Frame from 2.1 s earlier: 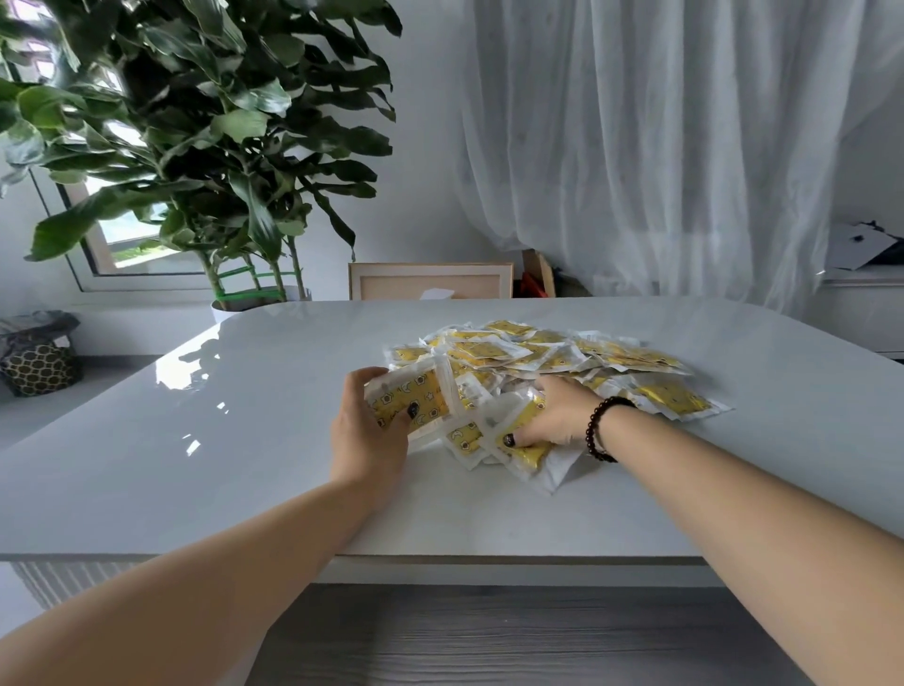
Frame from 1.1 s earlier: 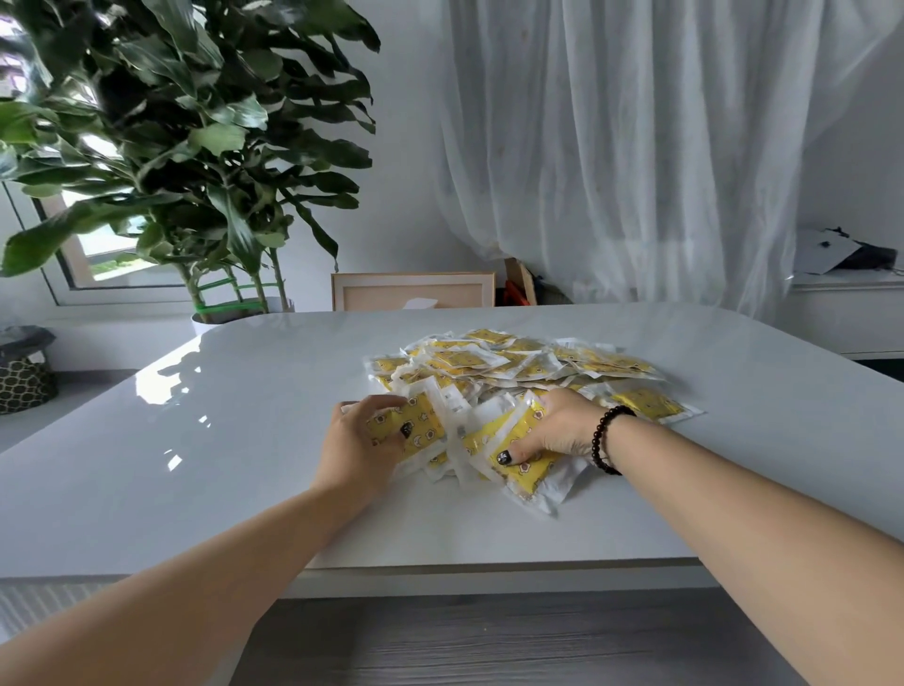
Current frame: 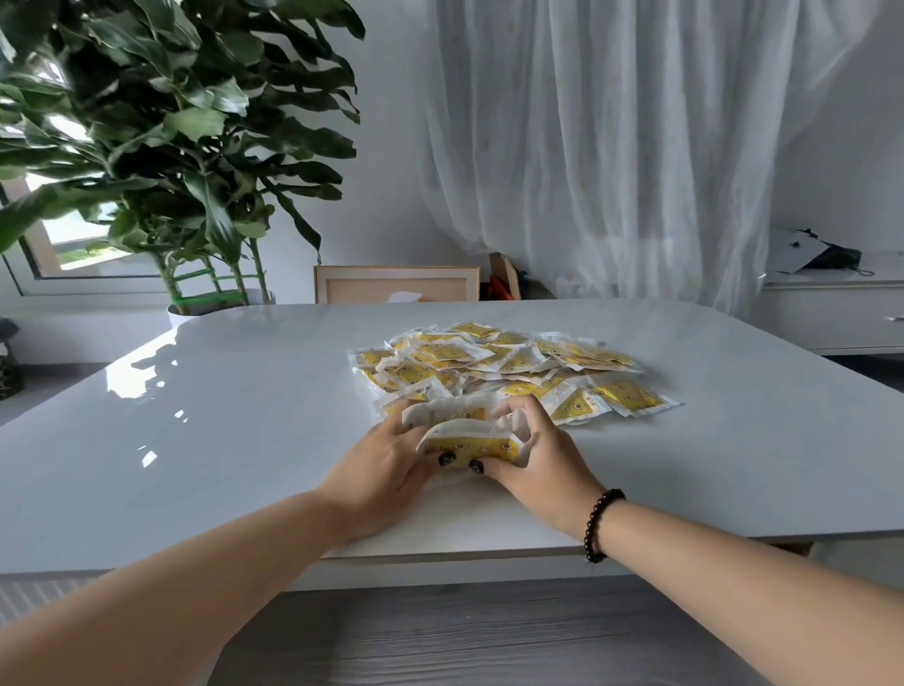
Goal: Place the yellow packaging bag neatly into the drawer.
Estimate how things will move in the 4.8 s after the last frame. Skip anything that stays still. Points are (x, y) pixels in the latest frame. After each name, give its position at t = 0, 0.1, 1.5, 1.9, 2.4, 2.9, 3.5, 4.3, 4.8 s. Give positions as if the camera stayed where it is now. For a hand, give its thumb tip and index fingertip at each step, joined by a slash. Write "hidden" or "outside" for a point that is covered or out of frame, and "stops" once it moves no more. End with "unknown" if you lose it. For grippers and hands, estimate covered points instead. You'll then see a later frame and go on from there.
stack of yellow packets: (449, 413) (452, 413) (236, 549) (164, 526) (81, 546) (115, 557) (105, 559) (101, 559) (114, 559)
stack of yellow packets: (473, 444) (476, 444) outside outside outside outside outside outside outside
left hand: (446, 446)/(465, 423) (440, 443)/(459, 423) (197, 544)/(249, 521) (153, 509)/(185, 487) (64, 543)/(105, 509) (117, 551)/(139, 524) (108, 554)/(129, 525) (102, 554)/(119, 528) (108, 555)/(131, 527)
right hand: (475, 457)/(491, 418) (476, 455)/(491, 396) outside outside outside/(267, 677) (231, 680)/(299, 664) outside/(254, 670) outside outside

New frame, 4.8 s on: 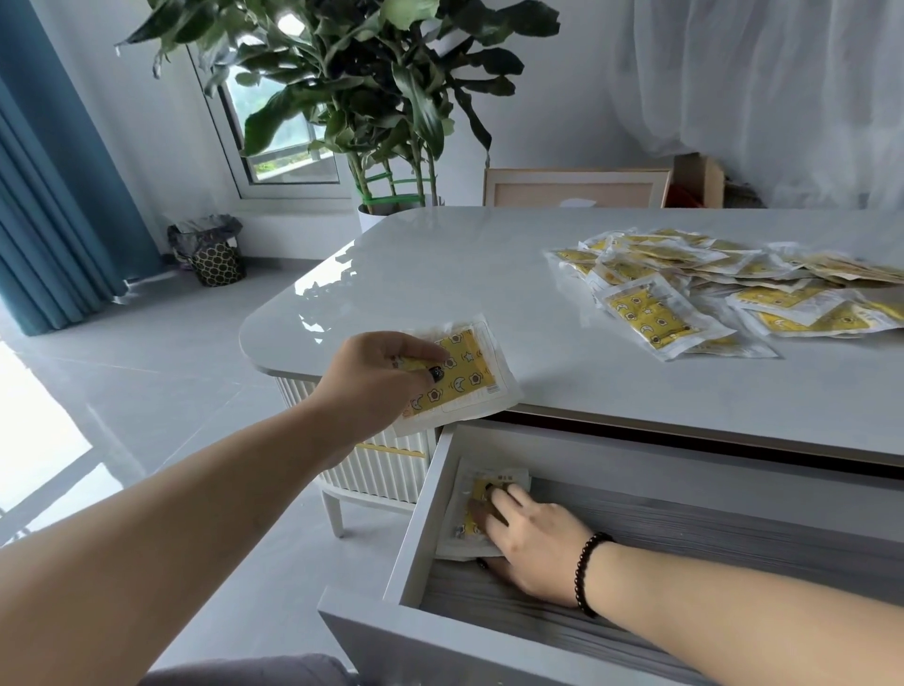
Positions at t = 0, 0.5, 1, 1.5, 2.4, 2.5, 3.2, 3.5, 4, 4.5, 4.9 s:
stack of yellow packets: (451, 372) (481, 413) (523, 516) (608, 527) (554, 535) (553, 533) (534, 516) stops
stack of yellow packets: (482, 511) (500, 539) (500, 539) (506, 517) (489, 515) (492, 514) (469, 501) stops
stack of yellow packets: (655, 315) (655, 315) (655, 315) (655, 315) (655, 315) (655, 315) (655, 315) (655, 315) (659, 314) (617, 288) (651, 311)
left hand: (431, 373)/(452, 354) (468, 423)/(446, 329) (525, 511)/(516, 435) (495, 535)/(515, 489) (490, 558)/(518, 519) (493, 554)/(508, 518) (613, 381)/(613, 371) (609, 332)/(597, 318) (651, 304)/(621, 281) (578, 267)/(570, 266) (619, 296)/(641, 289)
right hand: (502, 588)/(499, 536) (589, 439)/(559, 454) (568, 528)/(555, 491) (638, 547)/(631, 531) (565, 529)/(605, 499) (576, 523)/(611, 493) (830, 405)/(816, 420) (802, 348)/(795, 353) (698, 331)/(705, 313) (683, 328)/(702, 279) (688, 314)/(714, 236)

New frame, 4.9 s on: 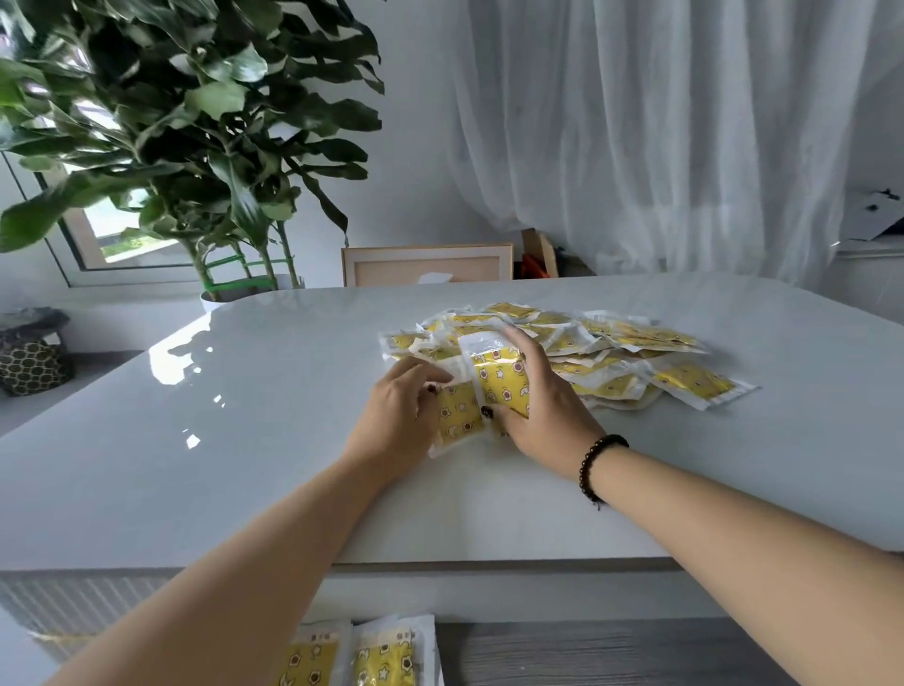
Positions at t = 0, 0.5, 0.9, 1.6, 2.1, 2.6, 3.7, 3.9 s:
stack of yellow packets: (455, 409) (444, 375) (469, 378) (476, 398) (468, 384) stops
stack of yellow packets: (610, 383) (610, 383) (610, 383) (584, 376) (588, 411) (590, 422) (638, 422) (635, 421)
left hand: (421, 395)/(446, 383) (465, 388)/(431, 348) (439, 383)/(421, 364) (458, 412)/(451, 381) (444, 402)/(457, 387) (447, 407)/(458, 390) (450, 406)/(459, 390) (456, 409)/(460, 389)
right hand: (491, 407)/(500, 326) (493, 404)/(477, 347) (496, 385)/(498, 337) (572, 368)/(573, 344) (603, 383)/(581, 366) (579, 432)/(602, 427) (606, 445)/(619, 399) (605, 441)/(617, 397)

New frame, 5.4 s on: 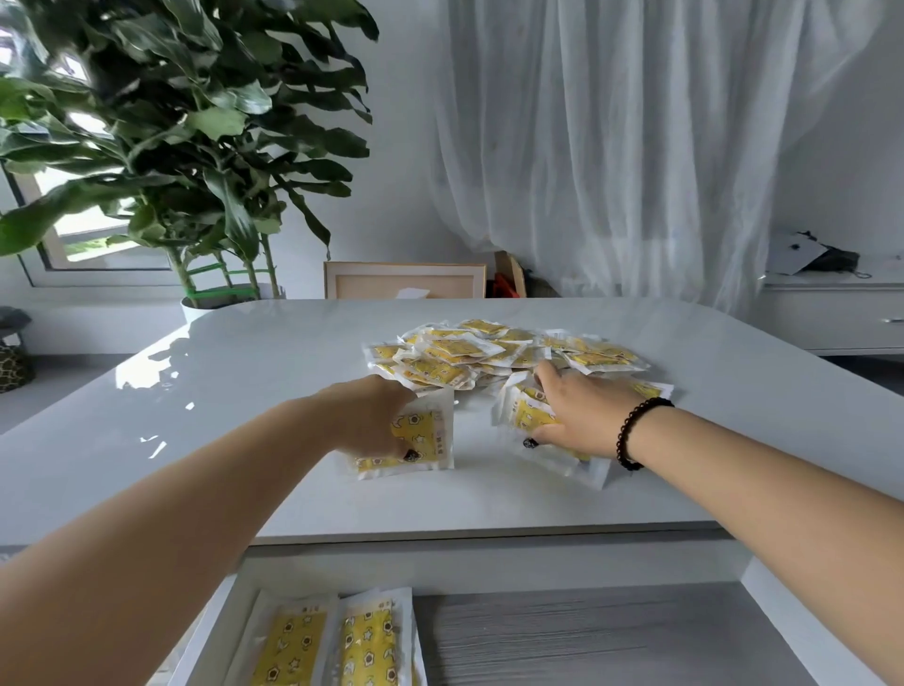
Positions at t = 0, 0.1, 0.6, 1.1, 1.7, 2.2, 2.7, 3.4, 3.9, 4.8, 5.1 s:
stack of yellow packets: (408, 436) (409, 437) (402, 472) (356, 585) (349, 645) (335, 678) (343, 671) (342, 675) (346, 674) (352, 672) (377, 659)
stack of yellow packets: (547, 423) (544, 433) (550, 569) outside outside (469, 665) (475, 668) (454, 675) (461, 665) (459, 662) (470, 681)
left hand: (410, 448)/(406, 420) (410, 447)/(402, 424) (395, 480)/(374, 461) (355, 593)/(343, 557) (364, 642)/(347, 620) (356, 666)/(329, 665) (362, 656)/(348, 658) (360, 660)/(347, 655) (363, 661)/(351, 660) (367, 655)/(360, 660) (376, 631)/(380, 639)
right hand: (525, 431)/(544, 390) (520, 439)/(538, 404) (522, 529)/(539, 492) outside/(581, 648) outside (475, 631)/(483, 642) (472, 639)/(506, 642) (463, 669)/(506, 622) (447, 677)/(491, 647) (447, 657)/(489, 642) (461, 579)/(470, 595)

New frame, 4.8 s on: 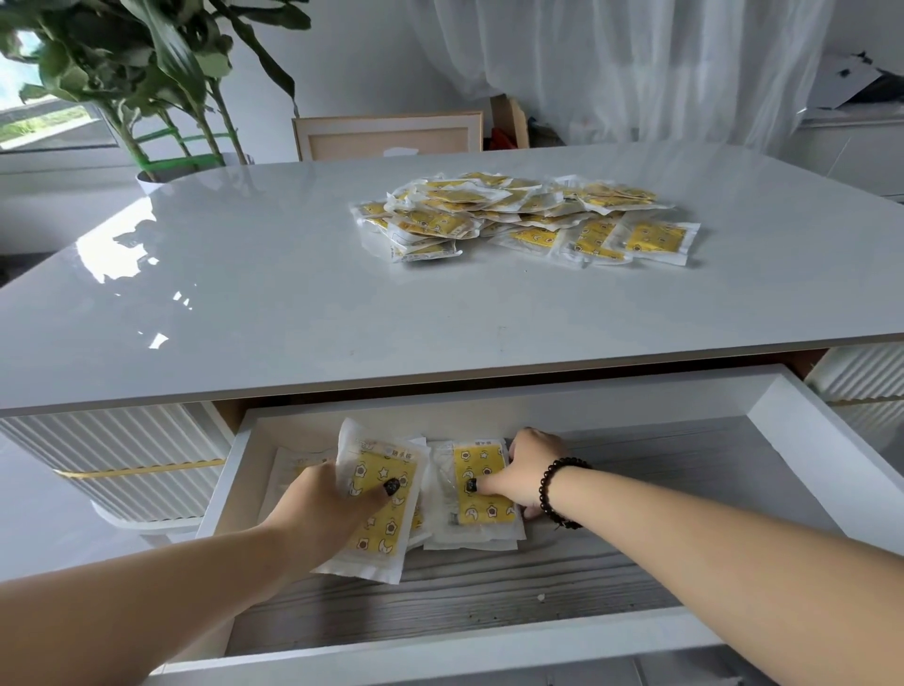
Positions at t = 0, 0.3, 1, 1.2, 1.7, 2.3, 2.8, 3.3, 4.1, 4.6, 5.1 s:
stack of yellow packets: (377, 502) (400, 489) (548, 463) (563, 468) (560, 481) (569, 480) (573, 486) hidden hidden hidden hidden
stack of yellow packets: (431, 223) (431, 223) (431, 223) (431, 223) (431, 223) (431, 223) (431, 223) (431, 223) (405, 223) (417, 221) (446, 198)
left hand: (390, 488)/(384, 492) (396, 468)/(401, 474) (521, 455)/(525, 459) (514, 472)/(499, 446) (494, 539)/(516, 462) (511, 462)/(512, 464) (413, 304)/(419, 297) (401, 208)/(394, 234) (363, 188)/(372, 199) (391, 178)/(390, 204) (426, 210)/(410, 161)
right hand: (465, 487)/(504, 474) (476, 421)/(485, 436) (558, 466)/(567, 456) (569, 468)/(575, 455) (564, 472)/(584, 463) (574, 446)/(594, 448) (604, 291)/(602, 298) (515, 223)/(513, 213) (484, 187)/(495, 208) (446, 232)/(429, 220) (470, 201)/(465, 173)

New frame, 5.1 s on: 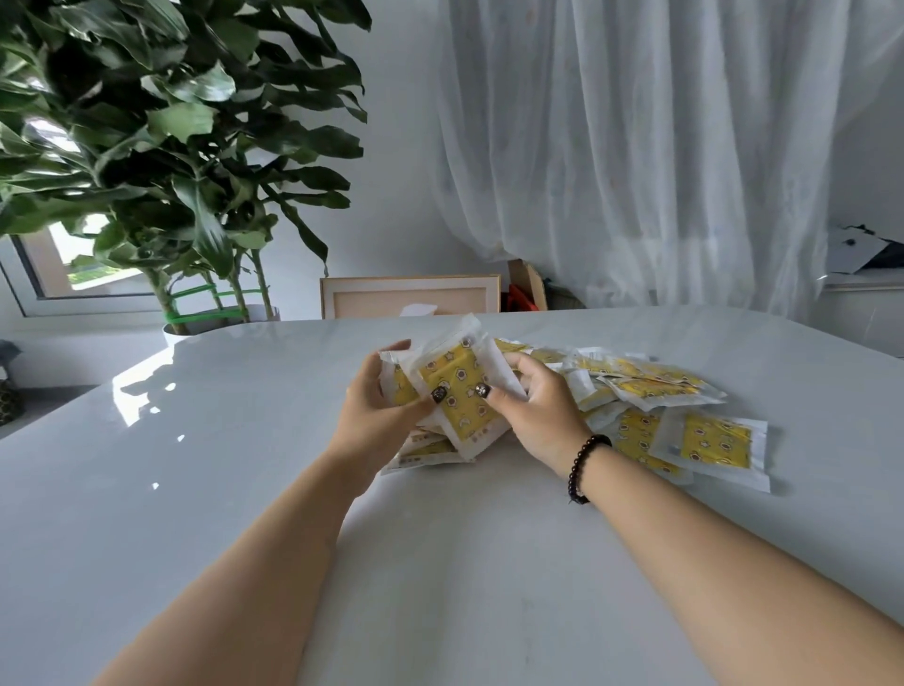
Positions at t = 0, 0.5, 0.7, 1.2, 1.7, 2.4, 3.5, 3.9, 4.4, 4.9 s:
stack of yellow packets: (458, 388) (482, 404) (480, 404) (473, 427) (494, 444) (385, 346) (376, 354) (377, 353) (366, 365) (351, 365)
yellow packet: hidden hidden hidden hidden (517, 380) (517, 380) (514, 389) (500, 410) (514, 420) (460, 374)
left hand: (433, 403)/(417, 349) (452, 417)/(441, 365) (455, 397)/(442, 365) (449, 418)/(439, 373) (474, 451)/(471, 405) (388, 369)/(379, 342) (372, 364)/(367, 351) (371, 363)/(364, 349) (365, 370)/(351, 364) (353, 373)/(350, 369)
right hand: (486, 392)/(479, 363) (501, 368)/(496, 345) (498, 366)/(493, 348) (492, 402)/(500, 399) (499, 408)/(516, 410) (554, 366)/(551, 366) (492, 408)/(536, 422) (477, 405)/(508, 385) (516, 438)/(546, 420) (471, 362)/(474, 346)

